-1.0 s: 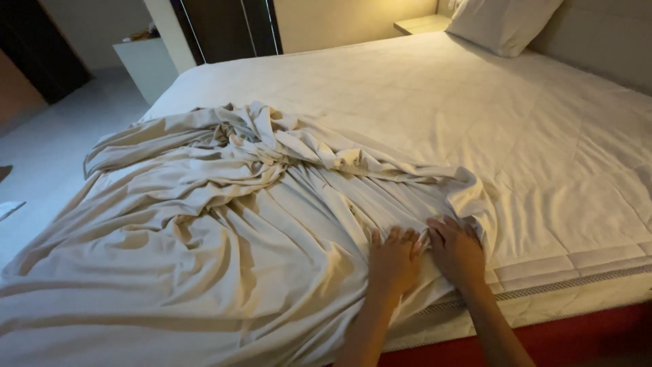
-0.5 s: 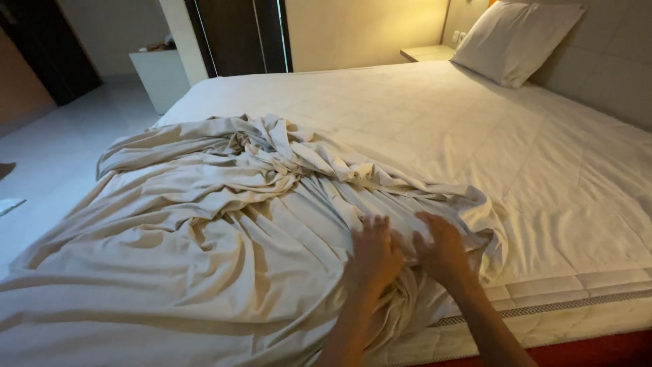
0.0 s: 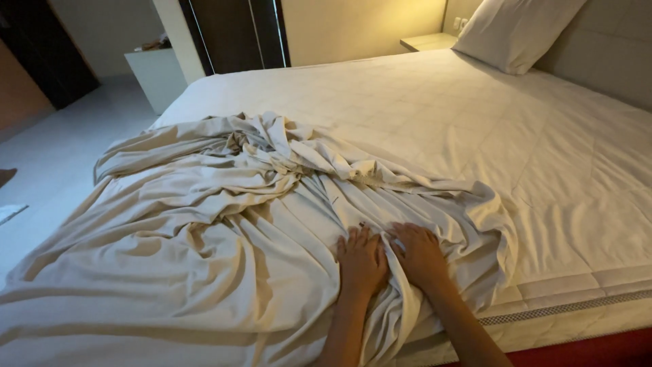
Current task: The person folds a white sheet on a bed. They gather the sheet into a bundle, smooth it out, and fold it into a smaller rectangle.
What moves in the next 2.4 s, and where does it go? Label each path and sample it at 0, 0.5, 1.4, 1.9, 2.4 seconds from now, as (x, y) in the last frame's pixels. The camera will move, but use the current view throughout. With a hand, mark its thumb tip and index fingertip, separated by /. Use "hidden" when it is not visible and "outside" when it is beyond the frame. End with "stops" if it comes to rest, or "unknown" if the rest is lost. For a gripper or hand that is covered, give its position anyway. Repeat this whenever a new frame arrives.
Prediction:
crumpled white sheet: (260, 240) (267, 236) (275, 228) (275, 228) (282, 232)
left hand: (381, 248)/(376, 235) (388, 250)/(380, 234) (399, 256)/(388, 235) (405, 262)/(387, 233) (400, 257)/(381, 233)
right hand: (392, 243)/(394, 226) (409, 244)/(415, 228) (417, 247)/(425, 232) (415, 250)/(413, 231) (407, 248)/(403, 230)

